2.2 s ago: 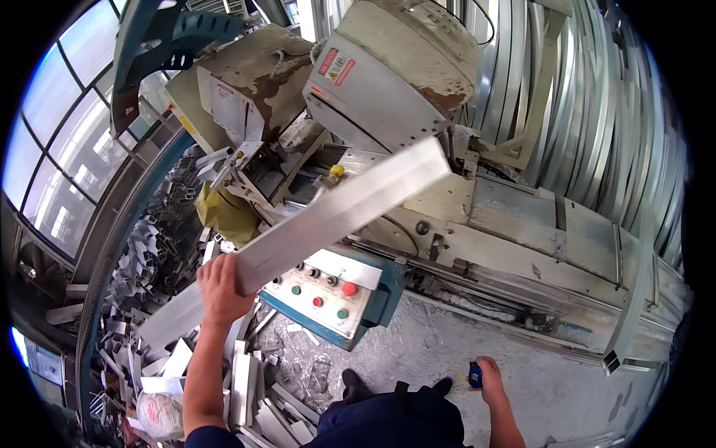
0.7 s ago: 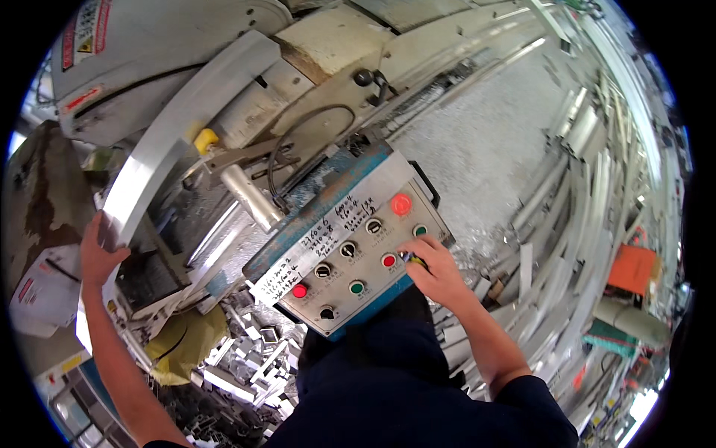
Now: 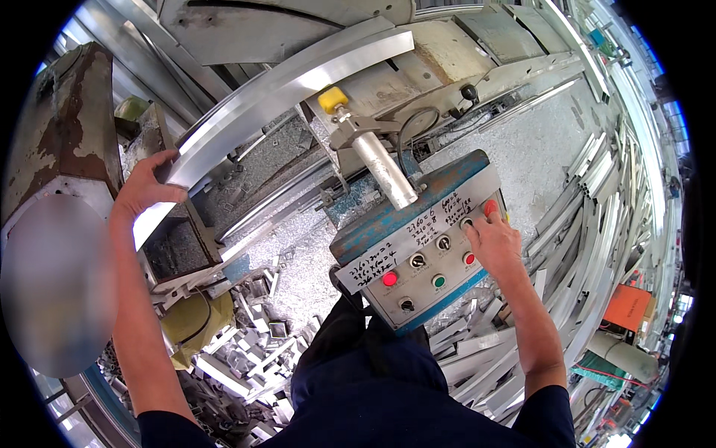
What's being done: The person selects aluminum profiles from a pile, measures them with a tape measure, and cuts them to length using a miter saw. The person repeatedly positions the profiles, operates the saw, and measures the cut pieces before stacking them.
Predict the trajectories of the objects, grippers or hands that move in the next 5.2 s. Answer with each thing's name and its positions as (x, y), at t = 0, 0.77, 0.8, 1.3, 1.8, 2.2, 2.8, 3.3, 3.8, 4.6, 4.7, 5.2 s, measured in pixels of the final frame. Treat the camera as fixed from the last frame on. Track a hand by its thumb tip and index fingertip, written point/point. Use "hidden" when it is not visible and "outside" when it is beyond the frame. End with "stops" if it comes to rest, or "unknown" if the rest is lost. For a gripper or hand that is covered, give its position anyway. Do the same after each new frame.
pair of silver aluminum profiles: (233, 121) (226, 113) (226, 113) (231, 115) (222, 123) (210, 136) (206, 145) (204, 150) (201, 149) (219, 119) stops
blue and yellow tape measure: hidden hidden hidden hidden hidden (482, 247) (484, 248) (488, 245) (486, 247) (414, 246) (412, 239) (418, 244)
left hand: (182, 197)/(178, 153) (183, 154)/(192, 126) (184, 154)/(192, 126) (182, 167)/(193, 128) (183, 157)/(189, 136) (188, 178)/(192, 128) (199, 174)/(204, 123) (210, 169)/(213, 117) (208, 167)/(206, 121) (187, 173)/(175, 127) (187, 173)/(175, 127) (198, 171)/(174, 131)
right hand: (468, 230)/(481, 232) (471, 223)/(479, 236) (471, 222)/(480, 236) (471, 223)/(481, 237) (472, 223)/(482, 235) (477, 221)/(486, 233) (478, 217)/(486, 234) (482, 218)/(493, 233) (479, 216)/(483, 229) (400, 252)/(400, 236) (401, 257)/(398, 238) (507, 166)/(506, 154)

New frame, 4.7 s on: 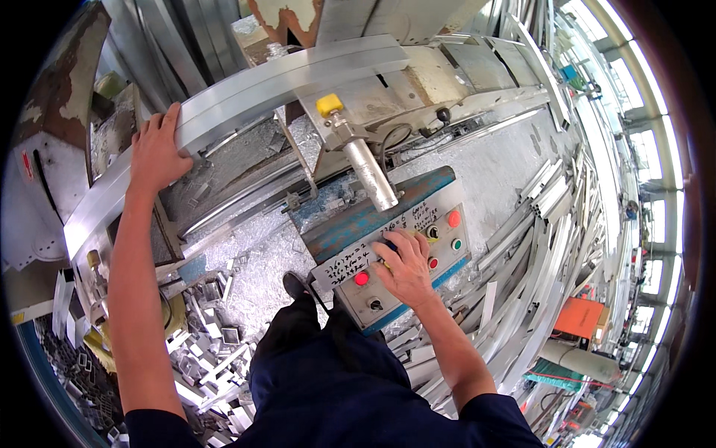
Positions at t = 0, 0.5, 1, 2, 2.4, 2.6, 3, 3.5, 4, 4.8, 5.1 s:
left hand: (178, 155)/(175, 104) (188, 156)/(172, 108) (147, 185)/(143, 128) (188, 173)/(161, 121) (182, 165)/(169, 113) (180, 164)/(168, 111) (180, 165)/(169, 113) (179, 166)/(166, 114) (181, 165)/(168, 113) (180, 167)/(167, 113) (190, 169)/(163, 120)
right hand: (378, 263)/(379, 246) (477, 192)/(477, 182) (434, 139)/(438, 130) (443, 141)/(444, 132) (434, 125)/(436, 123) stops

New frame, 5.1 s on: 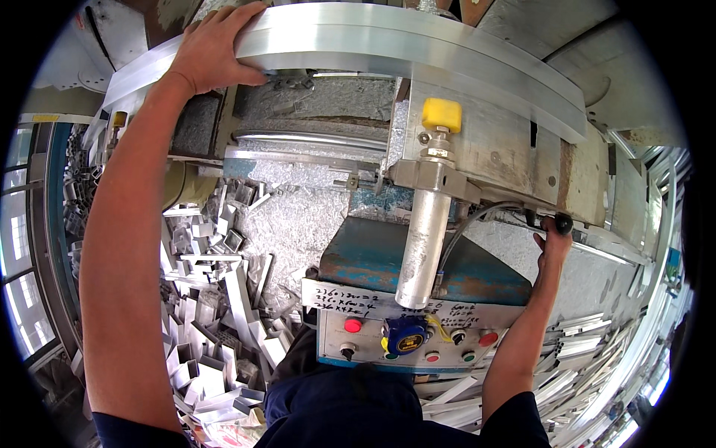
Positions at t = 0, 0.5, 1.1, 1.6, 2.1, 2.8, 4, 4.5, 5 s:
pair of silver aluminum profiles: (338, 36) (334, 35) (329, 36) (329, 38) (332, 37) (333, 37) (294, 47) (292, 46) (314, 42)
left hand: (255, 80)/(253, 10) (255, 79)/(254, 9) (251, 81)/(250, 9) (251, 80)/(251, 8) (243, 71)/(258, 5) (204, 76)/(221, 15) (280, 82)/(287, 17) (289, 76)/(302, 17) (285, 80)/(297, 16)
right hand: (547, 219)/(550, 216) (545, 219)/(548, 216) (543, 217)/(546, 217) (544, 215)/(547, 216) (544, 215)/(547, 216) (519, 241)/(534, 223) (378, 371)/(397, 360) (356, 352)/(365, 348) (362, 344)/(373, 336)

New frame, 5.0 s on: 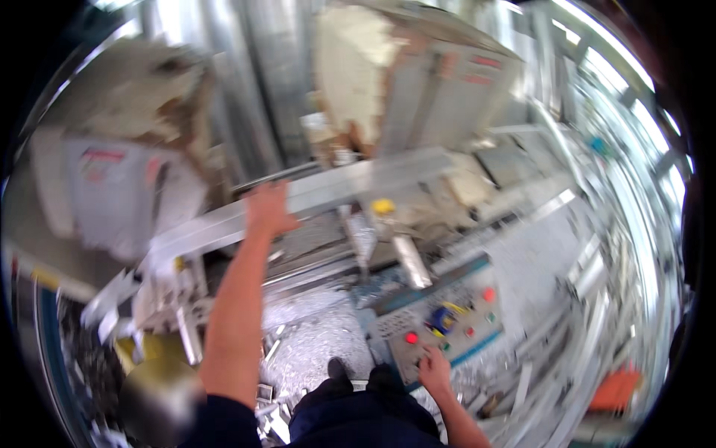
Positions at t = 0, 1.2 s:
left hand: (295, 223)/(284, 183) (274, 222)/(269, 178)
right hand: (423, 358)/(425, 349) (463, 313)/(461, 312)

